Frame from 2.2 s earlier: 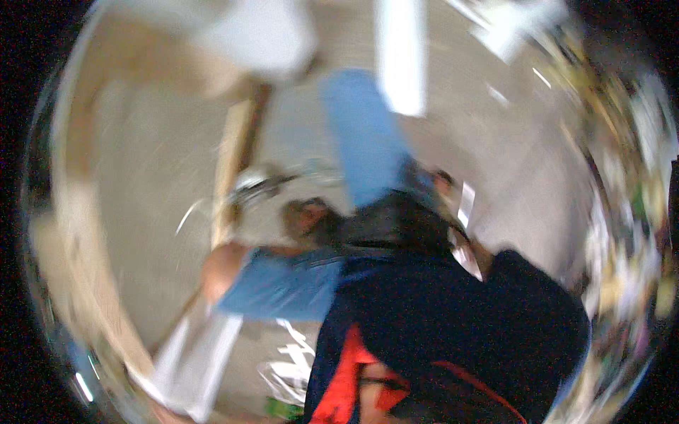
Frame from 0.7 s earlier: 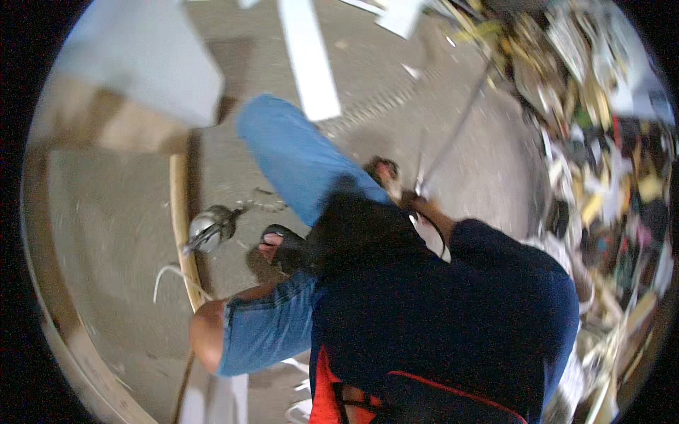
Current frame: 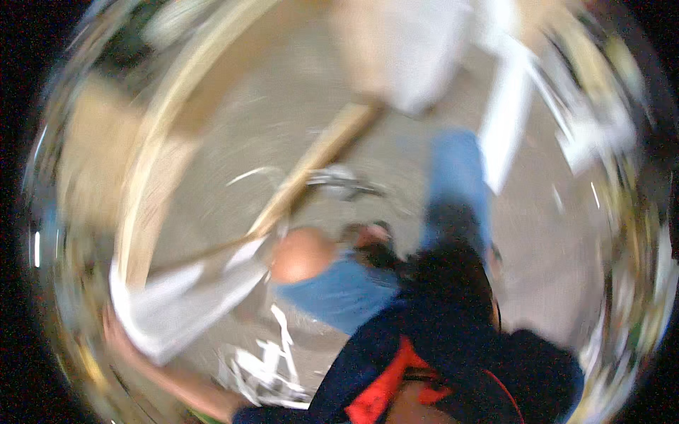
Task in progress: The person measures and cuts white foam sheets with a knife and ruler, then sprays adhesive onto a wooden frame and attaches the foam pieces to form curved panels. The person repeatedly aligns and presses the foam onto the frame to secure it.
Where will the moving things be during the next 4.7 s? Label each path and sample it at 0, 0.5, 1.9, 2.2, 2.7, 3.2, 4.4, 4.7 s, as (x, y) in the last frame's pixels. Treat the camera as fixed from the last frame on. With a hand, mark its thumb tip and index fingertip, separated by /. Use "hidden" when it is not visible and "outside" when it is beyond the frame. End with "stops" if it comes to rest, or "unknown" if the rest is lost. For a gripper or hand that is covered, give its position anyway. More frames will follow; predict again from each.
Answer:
long knife with wooden handle: hidden hidden (102, 245) (101, 252) (103, 269) (103, 275) (97, 147) outside
left hand: (109, 282)/(110, 275) (90, 287)/(90, 281) (122, 259)/(125, 252) (121, 258)/(123, 256) (120, 248)/(122, 253) (117, 243)/(119, 244) (141, 283)/(113, 279) (140, 281)/(111, 267)
right hand: (475, 241)/(483, 236) (602, 128)/(607, 112) (112, 195)/(107, 184) (109, 201)/(102, 189) (108, 231)/(104, 221) (106, 239)/(104, 228) (131, 111)/(136, 88) outside

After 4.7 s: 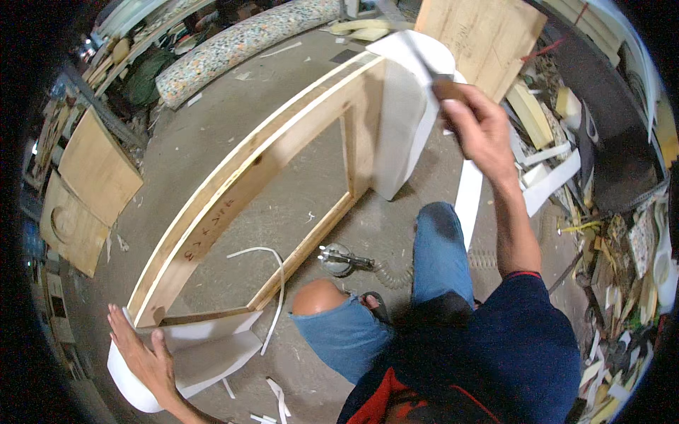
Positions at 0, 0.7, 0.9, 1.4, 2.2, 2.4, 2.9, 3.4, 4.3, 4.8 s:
long knife with wooden handle: (424, 64) (495, 230) (507, 230) (498, 223) (494, 218) stops
long white foam strip: (468, 196) (468, 196) (468, 196) (468, 196) (468, 196) (477, 180) (539, 131) (415, 111) (406, 117) (400, 118)
left hand: (150, 331)/(114, 310) (216, 292)/(165, 240) (256, 261)/(213, 222) (286, 247)/(267, 216) (370, 229)/(370, 205) (410, 202)/(399, 184) (484, 152)/(480, 137) (404, 151)/(374, 127) (321, 73)/(312, 73) (318, 73)/(313, 73)
right hand: (446, 106)/(438, 95) (486, 247)/(494, 251) (494, 246)/(501, 251) (489, 233)/(496, 237) (460, 216)/(469, 218) (475, 203)/(477, 201) (523, 161)/(516, 142) (486, 130)/(477, 123) (466, 141)/(447, 90) (458, 135)/(439, 90)

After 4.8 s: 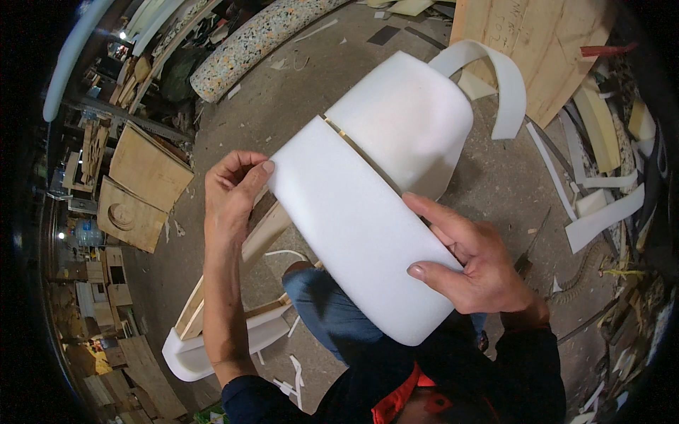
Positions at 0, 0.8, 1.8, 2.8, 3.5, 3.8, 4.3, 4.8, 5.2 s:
long white foam strip: (359, 228) (364, 225) (391, 215) (395, 227) (392, 229) (388, 224) (387, 214) (358, 200) (361, 197)
left hand: (271, 165)/(268, 162) (276, 159)/(275, 159) (292, 152)/(290, 162) (356, 181)/(325, 120) (333, 169)/(322, 117) (338, 164)/(318, 118) (348, 145)/(315, 108) (337, 148)/(310, 111) (332, 139)/(302, 108)
right hand: (421, 267)/(412, 195) (425, 260)/(414, 194) (435, 245)/(431, 179) (429, 246)/(426, 193) (412, 237)/(414, 224) (407, 226)/(413, 224) (406, 219)/(410, 223) (401, 226)/(405, 234) (401, 224)/(408, 230)

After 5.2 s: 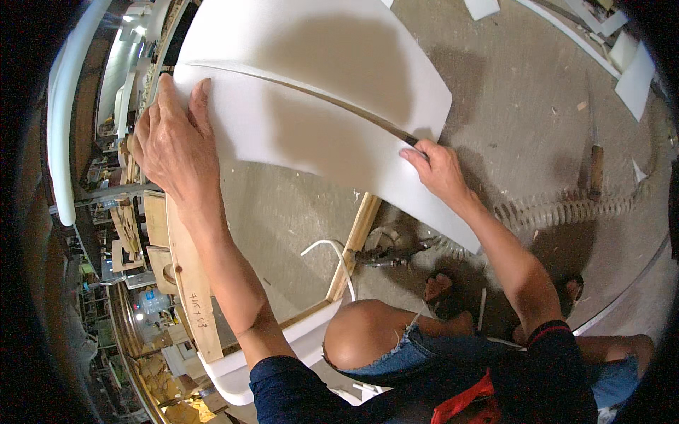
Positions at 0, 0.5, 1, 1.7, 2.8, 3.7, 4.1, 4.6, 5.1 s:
long white foam strip: (324, 138) (324, 135) (338, 139) (344, 141) (335, 146) (347, 140) (341, 137) (333, 137) (329, 134)
left hand: (204, 84)/(166, 79) (236, 108)/(197, 85) (285, 129)/(256, 93) (326, 149)/(307, 112) (323, 177)/(345, 137) (318, 163)/(337, 125) (328, 160)/(350, 127) stops
right hand: (402, 153)/(419, 159) (392, 144)/(410, 152) (386, 142)/(410, 152) (383, 135)/(417, 131) (391, 157)/(439, 125) (383, 133)/(432, 108) (386, 137)/(436, 113) (418, 163)/(439, 171) (406, 160)/(435, 156)

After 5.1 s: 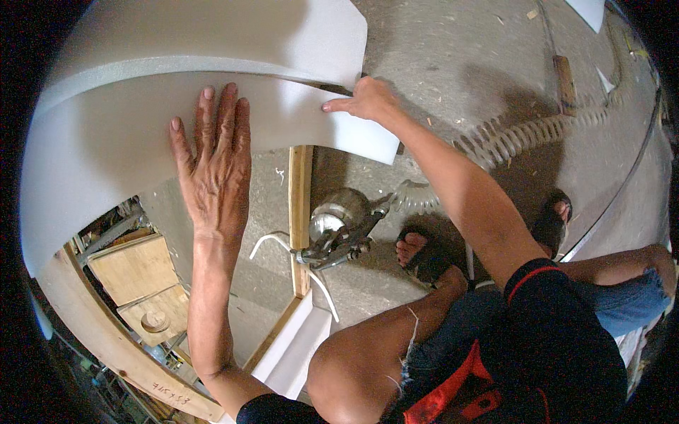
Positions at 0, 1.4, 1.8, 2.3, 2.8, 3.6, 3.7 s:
left hand: (226, 152)/(239, 102) (280, 139)/(280, 96) (279, 142)/(282, 98) (288, 138)/(293, 99) unknown
right hand: (326, 114)/(360, 99) (338, 119)/(369, 116) (328, 115)/(360, 99) (333, 109)/(364, 100) (334, 104)/(358, 103) (344, 104)/(366, 100) (345, 103)/(367, 99)

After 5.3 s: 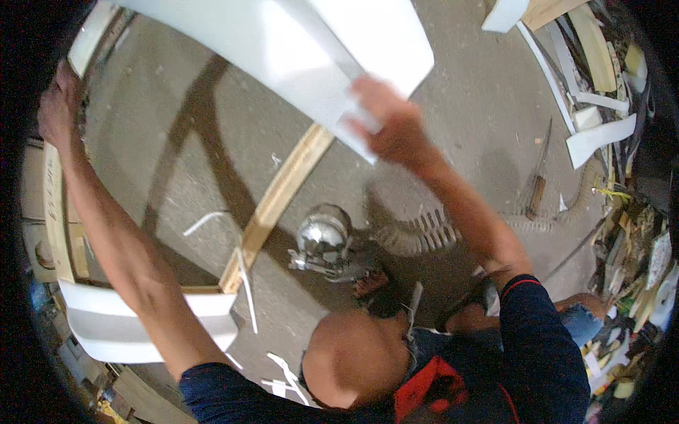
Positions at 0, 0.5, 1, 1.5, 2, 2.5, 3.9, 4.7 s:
long white foam strip: hidden (293, 81) (298, 85) (298, 82) (295, 84) (265, 75) (287, 61) (317, 84)
right hand: (346, 111)/(356, 74) (384, 78)/(415, 56) (362, 111)/(361, 117) (365, 115)/(365, 119) (308, 138)/(314, 93) (295, 131)/(294, 81) (188, 51)/(196, 22) (244, 64)/(242, 36)

